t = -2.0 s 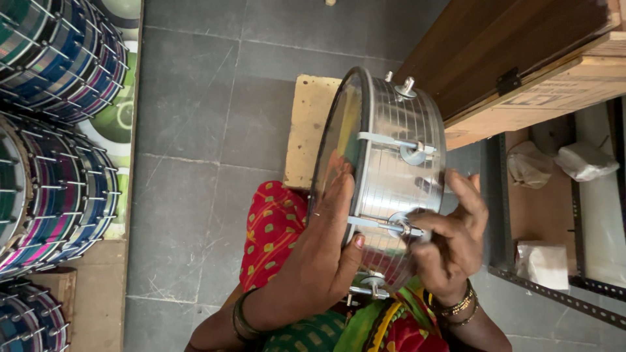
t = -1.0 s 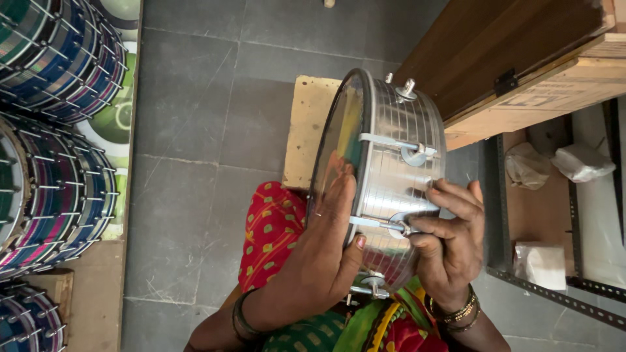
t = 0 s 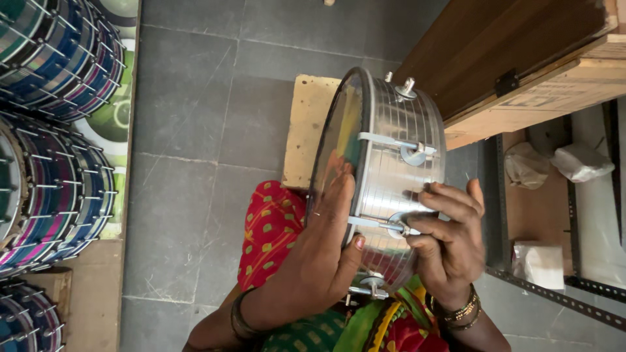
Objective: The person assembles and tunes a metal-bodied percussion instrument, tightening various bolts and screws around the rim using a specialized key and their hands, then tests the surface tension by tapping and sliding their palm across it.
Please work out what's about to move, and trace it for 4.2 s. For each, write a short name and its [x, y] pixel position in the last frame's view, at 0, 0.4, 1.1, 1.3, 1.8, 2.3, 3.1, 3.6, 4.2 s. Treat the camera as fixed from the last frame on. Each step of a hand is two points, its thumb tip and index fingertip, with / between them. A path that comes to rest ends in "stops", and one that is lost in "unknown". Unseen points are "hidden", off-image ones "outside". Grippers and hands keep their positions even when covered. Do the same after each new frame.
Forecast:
shiny steel drum: [379, 176] [379, 177] [380, 177] [379, 178] [380, 181] [379, 184] [378, 181] [398, 100] [392, 122]
left hand: [356, 239]/[344, 178] [358, 238]/[346, 178] [358, 240]/[348, 178] [358, 236]/[345, 173] [359, 241]/[351, 180] [361, 239]/[351, 177] [355, 222]/[336, 162] [366, 155]/[347, 107] [328, 198]/[311, 154]
right hand: [407, 234]/[412, 222] [410, 233]/[411, 219] [409, 235]/[412, 222] [413, 237]/[413, 220] [425, 156]/[432, 147] [426, 152]/[429, 146] [416, 127]/[415, 125] [430, 67]/[435, 66] [402, 176]/[404, 169]

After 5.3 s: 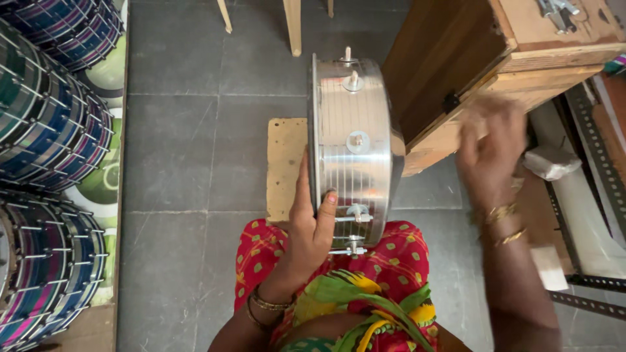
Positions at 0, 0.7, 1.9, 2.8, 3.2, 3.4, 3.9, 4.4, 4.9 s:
metal hook bolt with nut: hidden hidden hidden [380, 113] [381, 109] [407, 112] [360, 134] stops
left hand: [329, 194]/[308, 153] [328, 192]/[310, 148] [331, 187]/[312, 143] [339, 184]/[314, 143] [338, 189]/[312, 146] [339, 189]/[315, 147] [343, 190]/[318, 147] [358, 184]/[312, 133] [347, 175]/[317, 132]
right hand: [471, 125]/[473, 117] [575, 37]/[563, 26] outside [382, 110]/[384, 88] [393, 105]/[392, 86] [427, 96]/[433, 84] [379, 142]/[389, 123] [386, 140]/[394, 124] [391, 146]/[398, 132]

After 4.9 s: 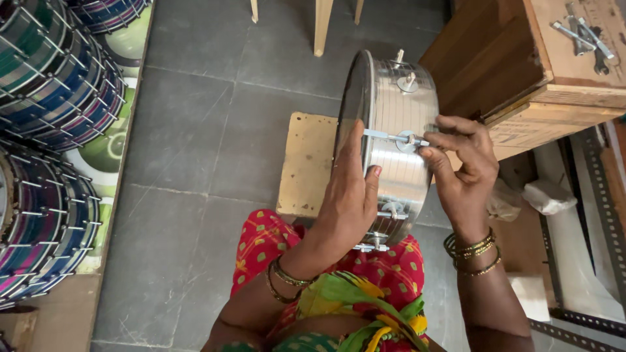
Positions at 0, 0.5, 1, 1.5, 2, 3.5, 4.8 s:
shiny steel drum: [387, 149] [389, 149] [390, 148] [391, 149] [390, 152] [388, 162] [394, 165]
metal hook bolt with nut: [394, 138] [394, 141] [395, 140] [397, 139] [387, 157] [380, 187] [385, 209]
left hand: [377, 170]/[355, 125] [377, 173]/[355, 129] [374, 171]/[354, 129] [375, 170]/[356, 128] [366, 191]/[345, 148] [355, 218]/[335, 178] [360, 237]/[344, 198]
right hand: [421, 149]/[430, 137] [426, 137]/[425, 129] [422, 146]/[427, 134] [416, 145]/[421, 134] [414, 159]/[417, 152] [408, 194]/[413, 183] [402, 218]/[413, 204]

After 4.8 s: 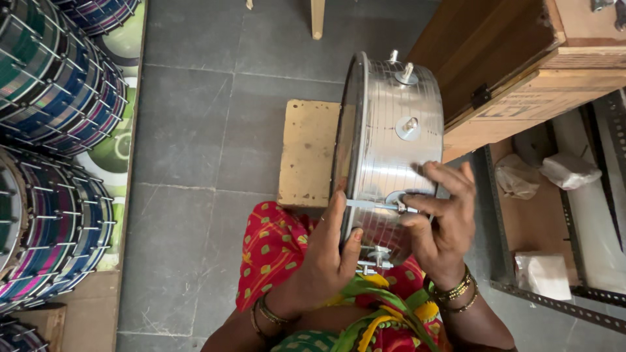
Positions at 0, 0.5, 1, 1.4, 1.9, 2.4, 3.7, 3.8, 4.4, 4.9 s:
shiny steel drum: [388, 158] [390, 163] [388, 157] [392, 158] [393, 161] [388, 158] [395, 158] [395, 159] [399, 163] [402, 163]
metal hook bolt with nut: [379, 205] [381, 215] [376, 209] [378, 210] [380, 217] [379, 212] [386, 211] [388, 212] [390, 219] [393, 219]
left hand: [357, 235]/[338, 195] [357, 240]/[339, 201] [350, 234]/[331, 196] [354, 236]/[336, 196] [356, 239]/[340, 199] [355, 236]/[338, 196] [362, 236]/[347, 195] [364, 236]/[349, 194] [364, 241]/[354, 199] [368, 242]/[359, 199]
right hand: [397, 215]/[409, 199] [409, 227]/[429, 209] [398, 218]/[408, 204] [407, 220]/[414, 206] [406, 224]/[414, 215] [404, 223]/[413, 206] [408, 216]/[415, 205] [408, 219]/[418, 205] [412, 223]/[418, 210] [411, 228]/[428, 214]

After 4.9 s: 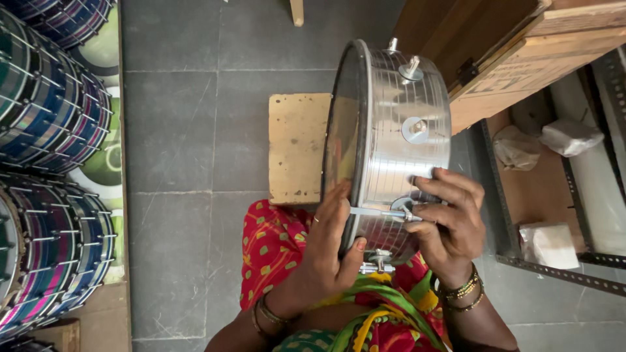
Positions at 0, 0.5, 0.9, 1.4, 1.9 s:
shiny steel drum: [387, 154] [390, 151] [389, 153] [380, 168] [377, 193]
metal hook bolt with nut: [383, 213] [384, 213] [381, 203] [368, 242] hidden
left hand: [360, 239]/[345, 197] [359, 238]/[345, 198] [348, 229]/[341, 176] [368, 176]/[330, 112] [345, 228]/[329, 171]
right hand: [402, 221]/[419, 205] [403, 222]/[416, 205] [402, 215]/[412, 195] [391, 257]/[389, 235] [402, 173]/[385, 170]

